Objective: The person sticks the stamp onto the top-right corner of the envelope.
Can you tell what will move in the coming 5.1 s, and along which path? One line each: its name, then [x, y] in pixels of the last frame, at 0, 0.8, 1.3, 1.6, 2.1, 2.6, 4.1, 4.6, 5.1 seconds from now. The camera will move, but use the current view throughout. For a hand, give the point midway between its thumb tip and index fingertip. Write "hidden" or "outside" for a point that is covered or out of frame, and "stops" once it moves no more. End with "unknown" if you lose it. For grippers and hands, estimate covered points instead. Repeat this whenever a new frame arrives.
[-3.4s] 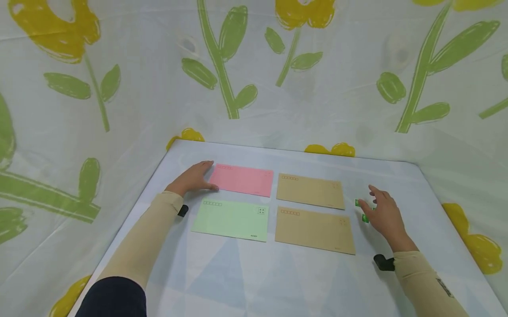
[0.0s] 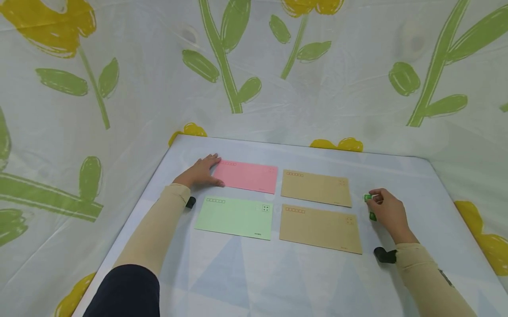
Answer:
green postage stamp: [367, 197] [367, 196] [365, 195] [362, 193] [358, 190] [350, 189] [334, 183] [328, 181] [323, 180]
right hand: [370, 198] [369, 197] [367, 195] [364, 193] [360, 191] [353, 188] [337, 182] [330, 181] [325, 179]

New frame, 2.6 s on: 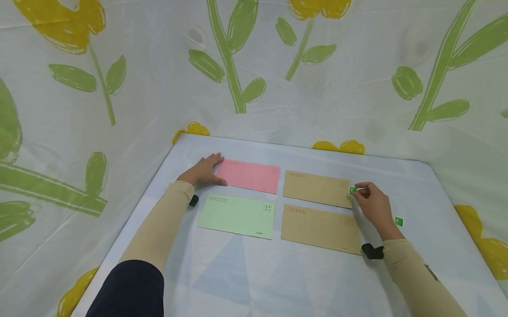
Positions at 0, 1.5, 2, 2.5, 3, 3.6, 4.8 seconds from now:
green postage stamp: [352, 190] [337, 185] [331, 183] [326, 181] [319, 179] [312, 176] [297, 171]
right hand: [355, 190] [340, 184] [332, 182] [327, 180] [321, 178] [313, 175] [298, 170]

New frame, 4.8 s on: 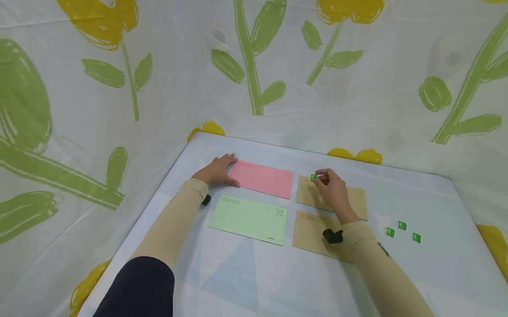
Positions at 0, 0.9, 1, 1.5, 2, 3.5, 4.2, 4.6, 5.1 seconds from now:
green postage stamp: [314, 177] [301, 175] [300, 175] [291, 173] [285, 172] [281, 173] stops
right hand: [315, 176] [302, 174] [300, 173] [292, 172] [286, 171] [282, 174] stops

